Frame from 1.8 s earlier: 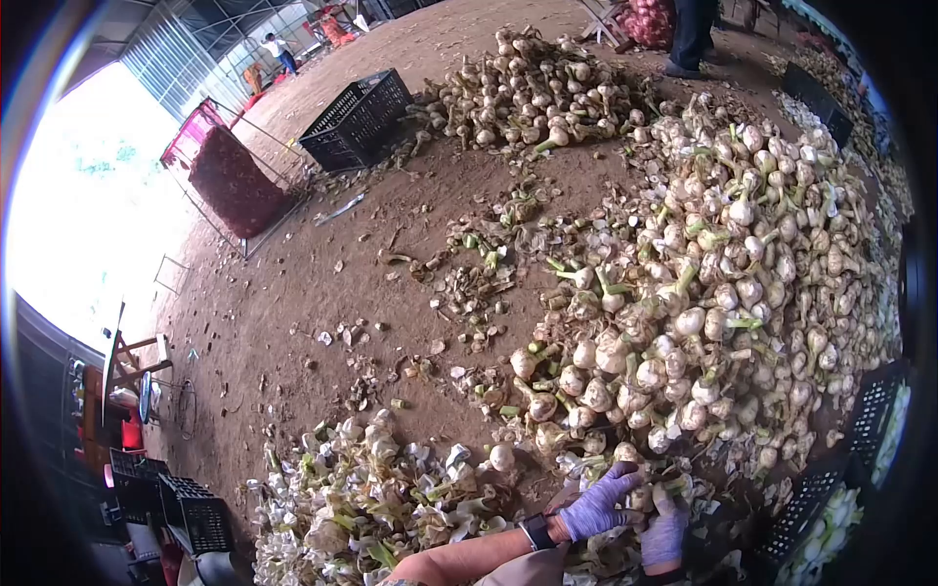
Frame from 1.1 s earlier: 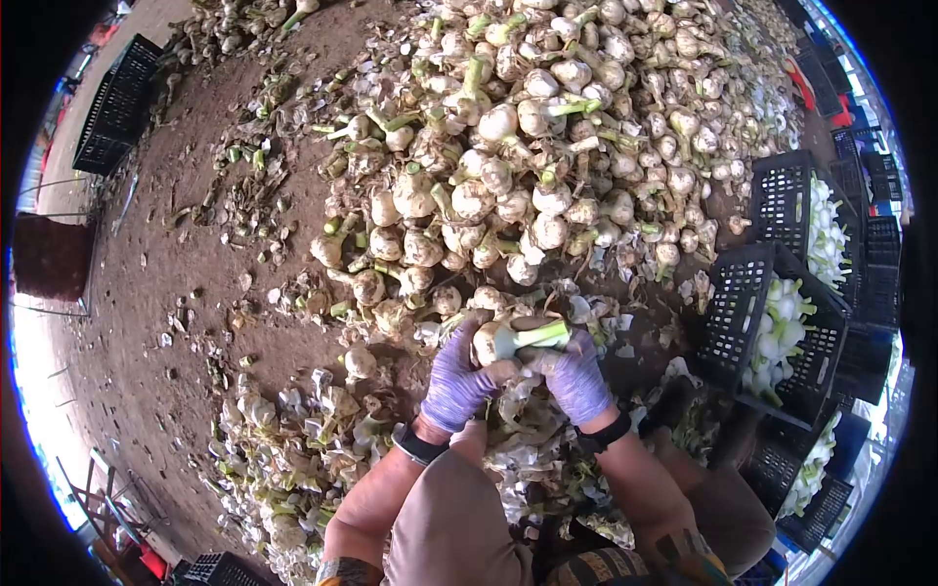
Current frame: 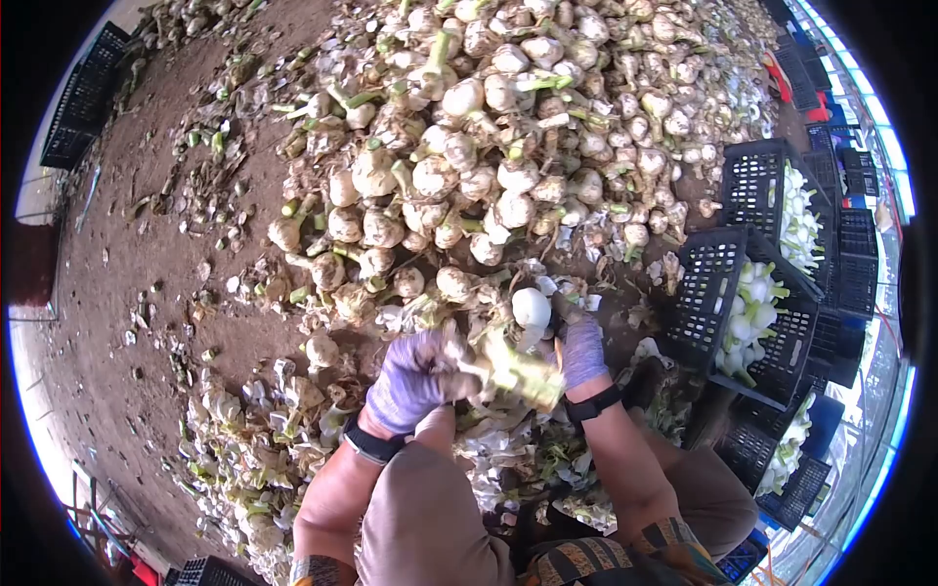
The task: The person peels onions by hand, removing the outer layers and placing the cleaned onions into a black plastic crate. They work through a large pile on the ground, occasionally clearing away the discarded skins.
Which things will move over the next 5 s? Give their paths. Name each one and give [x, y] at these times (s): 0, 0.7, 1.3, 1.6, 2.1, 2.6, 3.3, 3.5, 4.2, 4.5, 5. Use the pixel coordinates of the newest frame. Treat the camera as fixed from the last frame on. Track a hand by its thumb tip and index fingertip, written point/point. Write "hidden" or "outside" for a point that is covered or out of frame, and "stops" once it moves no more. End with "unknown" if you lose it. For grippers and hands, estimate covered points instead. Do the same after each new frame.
onion with green stalk: [531, 308] [411, 352] [455, 369] hidden hidden hidden [453, 392] [452, 394] [455, 390] [438, 386] [461, 384]
onion with green stalk: [454, 284] [454, 284] [479, 302] [476, 332] [469, 338] [473, 339] [462, 336] [463, 339] [471, 323] [455, 338] [472, 328]
left hand: [476, 383]/[468, 357] [424, 332]/[427, 329] [482, 354]/[447, 300] [495, 363]/[450, 302] [486, 367]/[452, 313] [489, 375]/[448, 316] [482, 362]/[448, 309] [484, 368]/[458, 313] [485, 370]/[450, 296] [437, 346]/[472, 324] [482, 350]/[480, 311]
right hand: [561, 292]/[548, 285] [476, 313]/[477, 276] [507, 298]/[490, 297] [505, 326]/[502, 317] [498, 331]/[492, 321] [494, 327]/[488, 311] [490, 326]/[485, 317] [489, 325]/[483, 316] [506, 327]/[498, 305] [497, 335]/[483, 313] [516, 333]/[510, 314]

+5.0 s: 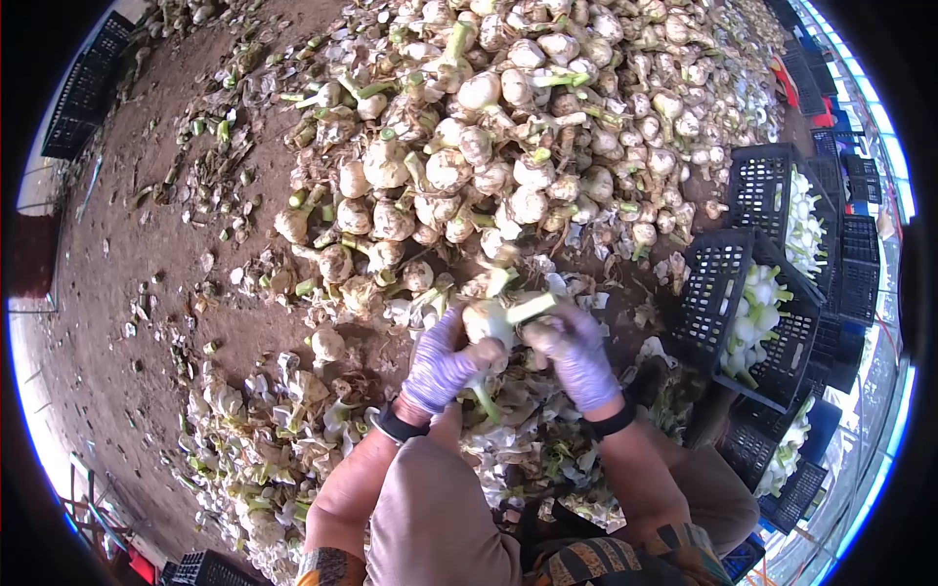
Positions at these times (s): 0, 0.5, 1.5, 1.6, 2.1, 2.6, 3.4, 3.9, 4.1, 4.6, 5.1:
onion with green stalk: [475, 381] [478, 371] [462, 341] [472, 334] [810, 298] hidden hidden hidden hidden hidden hidden
onion with green stalk: [488, 324] [539, 347] [561, 358] [533, 387] [786, 318] hidden hidden hidden hidden hidden hidden
small onion with green stalk: [416, 275] [416, 275] [416, 275] [416, 275] [416, 275] [416, 275] [499, 341] [515, 342] [515, 326] [496, 326] [486, 352]
left hand: [498, 347]/[494, 307] [493, 343]/[494, 345] [454, 297]/[467, 284] [457, 287]/[471, 283] [481, 310]/[466, 275] [492, 396]/[496, 373] [504, 341]/[488, 294] [525, 359]/[512, 311] [514, 352]/[521, 312] [483, 318]/[495, 302] [460, 322]/[497, 336]
right hand: [531, 330]/[524, 310] [559, 318]/[533, 305] [593, 344]/[578, 309] [555, 373]/[544, 325] [806, 320]/[815, 300] [507, 373]/[501, 355] [532, 331]/[508, 325] [545, 331]/[541, 316] [541, 315]/[536, 301] [529, 326]/[532, 280] [513, 343]/[505, 300]

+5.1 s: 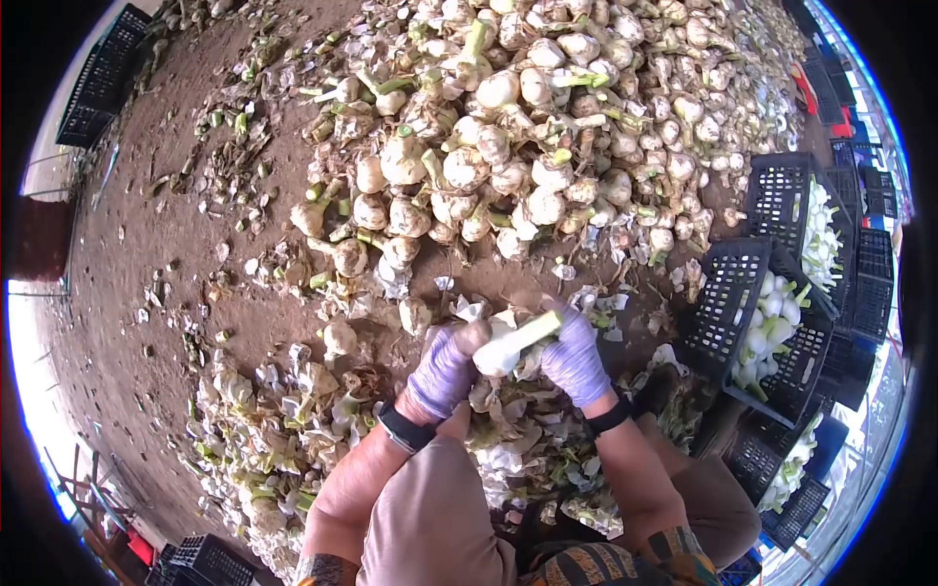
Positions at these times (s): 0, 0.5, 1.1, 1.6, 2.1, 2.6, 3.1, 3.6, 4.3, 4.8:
small onion with green stalk: [497, 353] [508, 346] [547, 302] [485, 335] [414, 371] [460, 367] [481, 384] [480, 377] [491, 382] [472, 368]
onion with thick stalk: [402, 251] [402, 251] [402, 251] [402, 251] [450, 326] [470, 315] [491, 329] [493, 318] [504, 328] [551, 320]
left hand: [471, 321]/[509, 337] [472, 307]/[460, 293] [398, 350]/[392, 329] [421, 279]/[398, 256] [443, 350]/[449, 300] [474, 333]/[474, 300] [512, 358]/[488, 314] [492, 343]/[487, 301] [514, 350]/[508, 321] [467, 337]/[469, 336]
right hand: [524, 345]/[518, 301] [549, 318]/[536, 317] [587, 288]/[574, 301] [540, 319]/[523, 314] [507, 322]/[492, 320] [528, 318]/[530, 305] [522, 314]/[517, 299] [532, 330]/[522, 311] [545, 322]/[535, 301] [583, 302]/[575, 298]

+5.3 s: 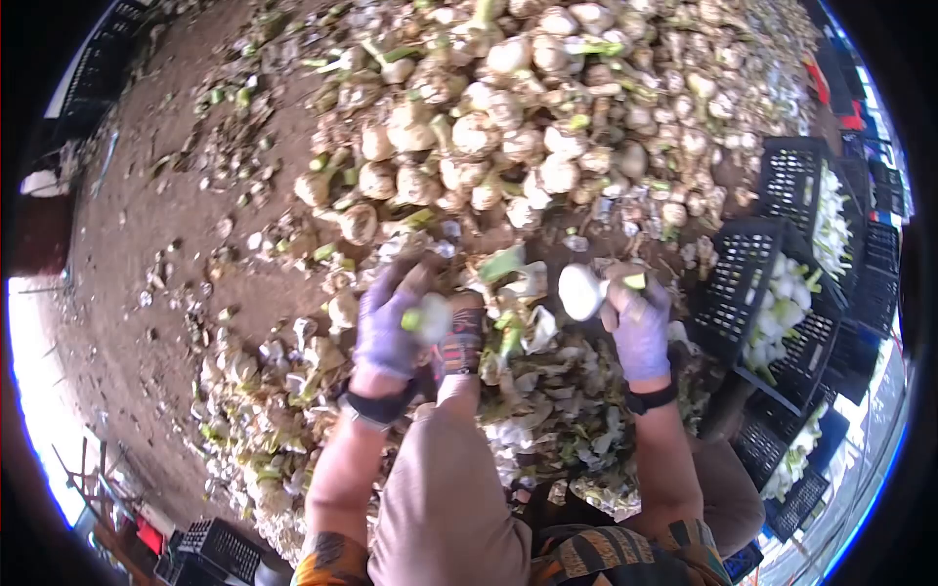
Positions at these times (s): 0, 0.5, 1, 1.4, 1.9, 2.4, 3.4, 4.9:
small onion with green stalk: [429, 318] [714, 286] hidden hidden hidden hidden hidden hidden
onion with thick stalk: [580, 292] [698, 327] hidden hidden hidden hidden hidden hidden
left hand: [426, 280]/[414, 250] [440, 283]/[438, 266] [433, 311]/[427, 263] [438, 301]/[442, 288] [511, 339]/[490, 282] [502, 343]/[483, 290] [475, 297]/[503, 301] [352, 326]/[337, 303]
right hand: [615, 287]/[608, 274] [734, 323]/[734, 302] [620, 307]/[616, 286] [529, 325]/[525, 299] [568, 283]/[558, 265] [526, 295]/[520, 277] [585, 278]/[580, 261] [524, 315]/[516, 308]

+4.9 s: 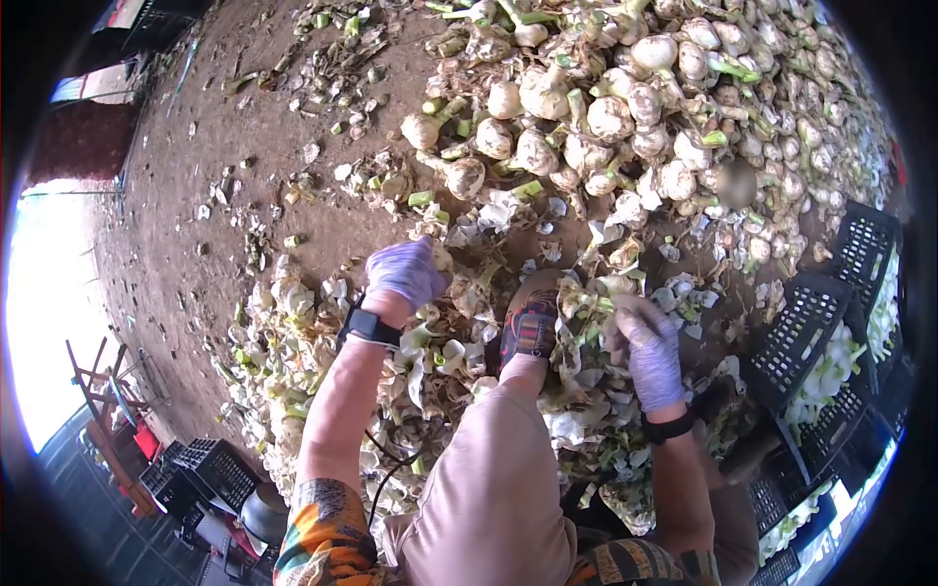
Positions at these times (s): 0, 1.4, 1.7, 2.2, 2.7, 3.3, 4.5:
onion with pale stalk: hidden [578, 345] [588, 342] [581, 346] [572, 331] hidden [714, 366]
round pale onion: [435, 259] [620, 306] [630, 314] [612, 305] [638, 336] [696, 288] [737, 320]
left hand: [434, 282]/[422, 254] [626, 339]/[615, 284] [627, 318]/[632, 301] [595, 300]/[621, 312] [609, 324]/[612, 296] [564, 357]/[565, 346] [620, 284]/[618, 275]
right hand: [624, 313]/[615, 304] [648, 312]/[654, 273] [655, 316]/[652, 286] [635, 310]/[639, 285] [673, 332]/[659, 312] [720, 295]/[710, 280] [738, 358]/[743, 329]

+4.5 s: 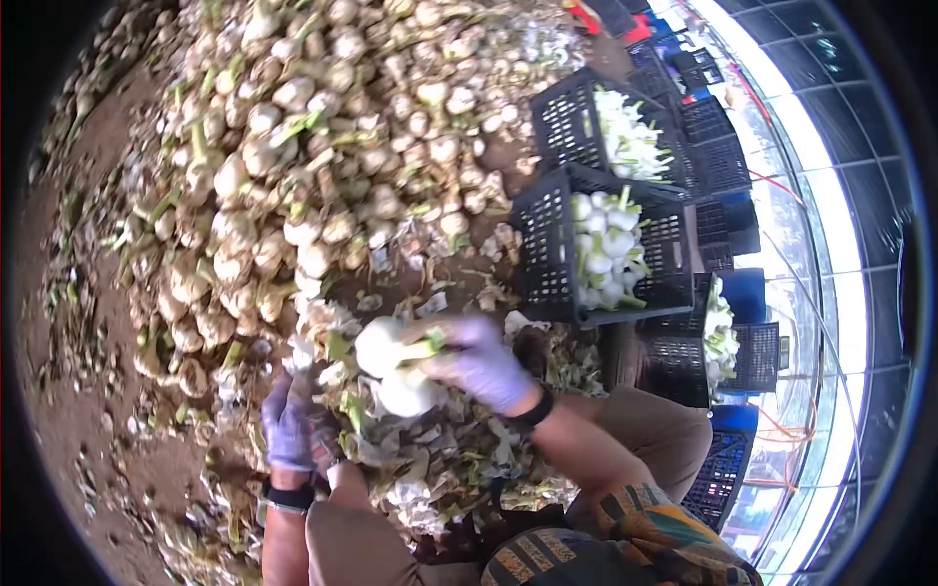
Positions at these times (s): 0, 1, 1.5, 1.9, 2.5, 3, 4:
dirty onion with long stalk: [193, 377] [259, 402] [321, 402] [306, 402] [312, 406] [328, 398] [348, 334]
left hand: [309, 384]/[311, 376] [228, 435]/[220, 380] [321, 422]/[295, 389] [305, 426]/[280, 385] [246, 406]/[285, 388] [282, 406]/[270, 372] [287, 390]/[287, 393]
right hand: [426, 364]/[413, 338] [321, 406]/[317, 402] [303, 376]/[299, 371] [323, 389]/[318, 382] [319, 393]/[308, 372] [331, 362]/[325, 362] [370, 313]/[366, 320]

